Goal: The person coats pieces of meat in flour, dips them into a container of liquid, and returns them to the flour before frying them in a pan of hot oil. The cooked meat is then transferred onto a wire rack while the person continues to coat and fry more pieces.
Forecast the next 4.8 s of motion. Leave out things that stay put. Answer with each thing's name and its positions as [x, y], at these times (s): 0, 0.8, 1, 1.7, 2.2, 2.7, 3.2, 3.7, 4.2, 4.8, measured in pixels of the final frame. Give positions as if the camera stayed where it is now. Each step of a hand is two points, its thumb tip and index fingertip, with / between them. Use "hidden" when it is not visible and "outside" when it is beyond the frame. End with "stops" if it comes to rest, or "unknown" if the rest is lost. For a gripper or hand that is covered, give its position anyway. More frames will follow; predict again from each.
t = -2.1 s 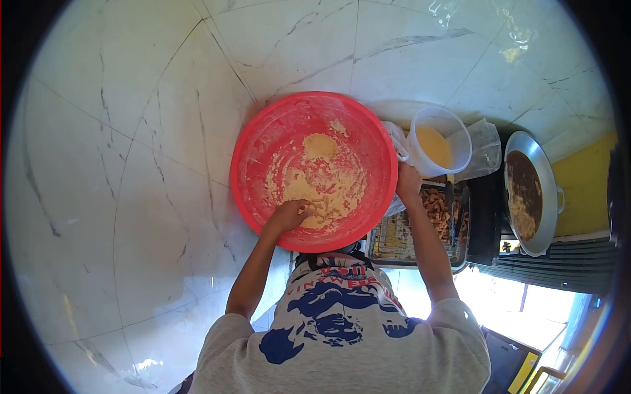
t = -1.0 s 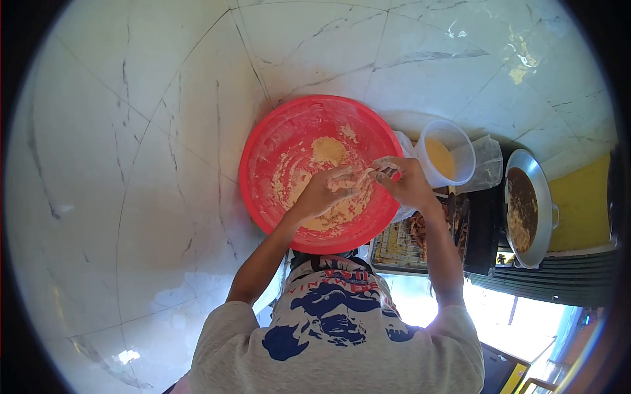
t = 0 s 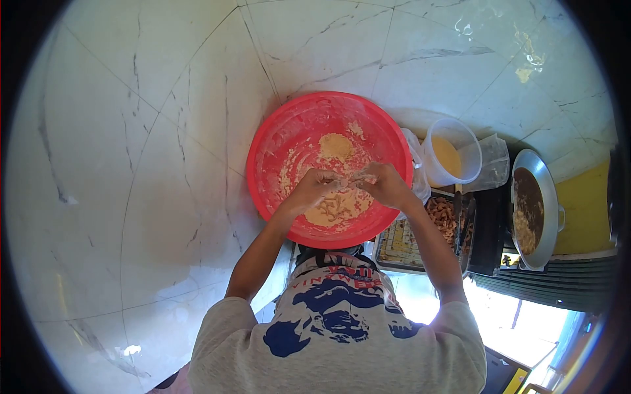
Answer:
short pale strip of raw meat: [346, 181] [332, 193] [328, 194] [331, 185] [334, 186] [332, 184] [332, 180] [333, 181] hidden hidden
left hand: [341, 183]/[347, 183] [319, 180]/[325, 183] [321, 178]/[326, 181] [321, 176]/[328, 178] [325, 175]/[330, 178] [322, 176]/[328, 178] [329, 179]/[327, 171] [317, 172]/[318, 167] [327, 203]/[329, 195] [328, 211]/[324, 200]
right hand: [356, 186]/[354, 179] [344, 203]/[342, 192] [336, 203]/[338, 191] [341, 196]/[341, 187] [340, 194]/[341, 187] [341, 192]/[340, 185] [343, 190]/[343, 184] [350, 192]/[349, 185] [410, 176]/[412, 170] [409, 175]/[412, 174]

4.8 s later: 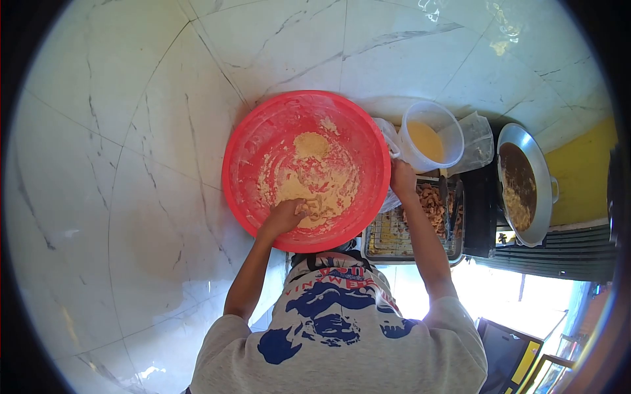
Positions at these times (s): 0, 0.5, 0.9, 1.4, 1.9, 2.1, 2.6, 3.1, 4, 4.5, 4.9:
long pale strip of raw meat: hidden hidden [406, 152] [427, 128] [429, 95] [368, 151] [329, 170] [346, 151] [325, 166] [335, 150] [351, 141]
left hand: [308, 214]/[304, 202] [295, 206]/[294, 196] [310, 190]/[312, 181] [324, 176]/[327, 165] [320, 170]/[321, 156] [333, 173]/[325, 149] [299, 176]/[295, 158] [284, 166]/[282, 150] [330, 180]/[324, 161] [289, 161]/[285, 148] [291, 162]/[293, 155]
right hand: [389, 165]/[392, 164] [388, 164]/[392, 163] [420, 147]/[423, 146] [445, 104]/[446, 98] [448, 74]/[444, 59] [374, 145]/[366, 139] [365, 173]/[362, 163] [423, 123]/[419, 114] [343, 171]/[335, 160] [387, 159]/[386, 150] [419, 111]/[415, 101]

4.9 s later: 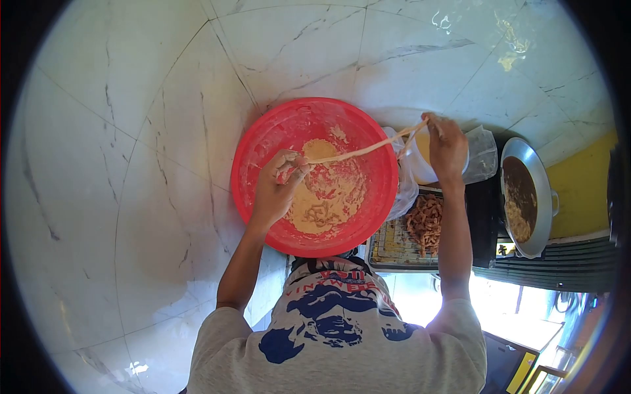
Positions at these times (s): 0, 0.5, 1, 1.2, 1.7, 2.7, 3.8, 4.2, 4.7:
long pale strip of raw meat: [365, 150] [351, 161] [327, 163] [326, 166] [314, 160] [330, 179] [321, 178] stops
left hand: [306, 168]/[308, 160] [329, 169]/[324, 149] [326, 168]/[325, 146] [308, 167]/[315, 157] [257, 161]/[261, 151] [326, 182]/[327, 177] [306, 170]/[311, 172] [300, 170]/[311, 169] [319, 177]/[313, 173]
right hand: [430, 124]/[427, 115] [378, 146]/[371, 136] [343, 167]/[336, 153] [346, 175]/[342, 163] [367, 176]/[364, 164] [342, 184]/[339, 172] [347, 191]/[340, 179] [339, 194]/[335, 180] [335, 184]/[334, 179]

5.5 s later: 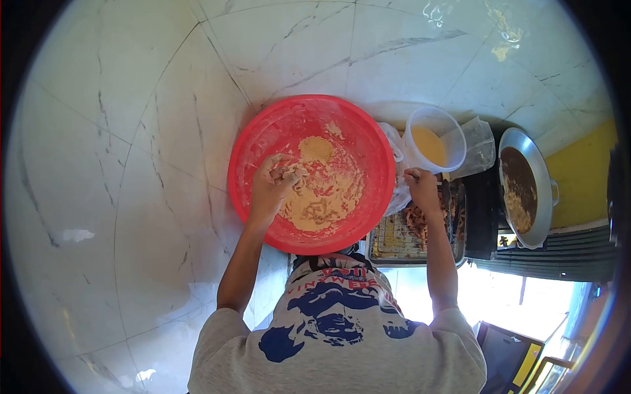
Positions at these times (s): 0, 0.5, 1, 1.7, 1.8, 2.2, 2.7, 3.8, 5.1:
long pale strip of raw meat: [298, 175] [325, 178] [325, 179] [340, 182] [341, 184] [345, 194] [302, 193] [313, 184] [315, 182]
left hand: [298, 171]/[290, 157] [322, 177]/[322, 163] [320, 186]/[322, 179] [331, 189]/[334, 186] [340, 191]/[340, 186] [346, 200]/[345, 196] [306, 194]/[305, 187] [308, 198]/[309, 192] [310, 188]/[311, 181]
right hand: [409, 176]/[408, 170] [342, 191]/[342, 171] [340, 184]/[337, 170] [360, 189]/[356, 171] [357, 196]/[351, 178] [359, 200]/[354, 191] [360, 170]/[358, 161] [339, 174]/[333, 166] [333, 182]/[325, 177]

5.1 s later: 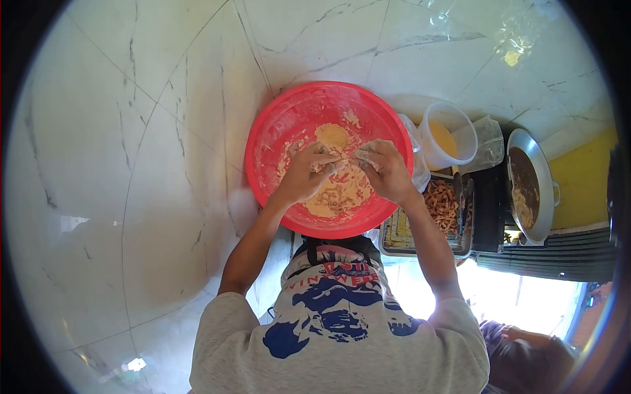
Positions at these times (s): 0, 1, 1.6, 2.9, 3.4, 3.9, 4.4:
long pale strip of raw meat: [345, 161] [331, 166] [333, 160] [332, 166] [323, 163] [325, 154] [328, 163]
left hand: [339, 166]/[340, 160] [332, 170]/[334, 173] [329, 167]/[332, 164] [323, 173]/[324, 167] [312, 163]/[316, 161] [319, 161]/[324, 153] [326, 163]/[330, 164]
right hand: [363, 162]/[357, 155] [342, 171]/[338, 159] [349, 166]/[346, 148] [346, 164]/[342, 157] [333, 175]/[334, 157] [339, 158]/[342, 140] [334, 174]/[331, 155]

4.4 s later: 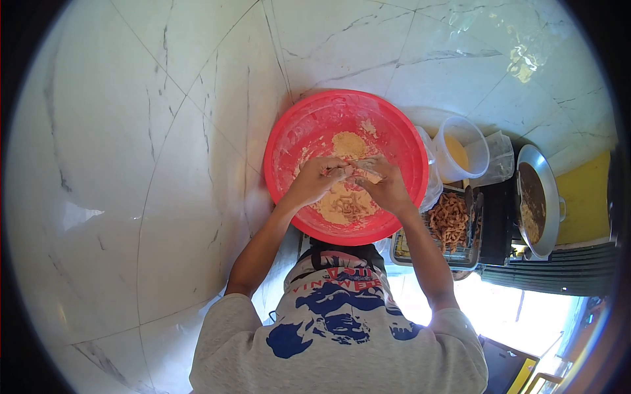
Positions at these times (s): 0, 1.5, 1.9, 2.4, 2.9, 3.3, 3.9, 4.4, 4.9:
left hand: [349, 170]/[352, 171] [352, 168]/[353, 177] [350, 180]/[348, 178] [349, 177]/[351, 174] [342, 179]/[343, 176] [340, 178]/[343, 176] [329, 174]/[332, 173] [339, 174]/[342, 175] [349, 184]/[347, 183]
right hand: [355, 181]/[354, 163] [360, 179]/[357, 166] [377, 163]/[377, 154] [360, 182]/[354, 165] [356, 185]/[353, 172] [359, 180]/[357, 174] [362, 171]/[365, 168] [355, 175]/[350, 165] [372, 163]/[370, 155]

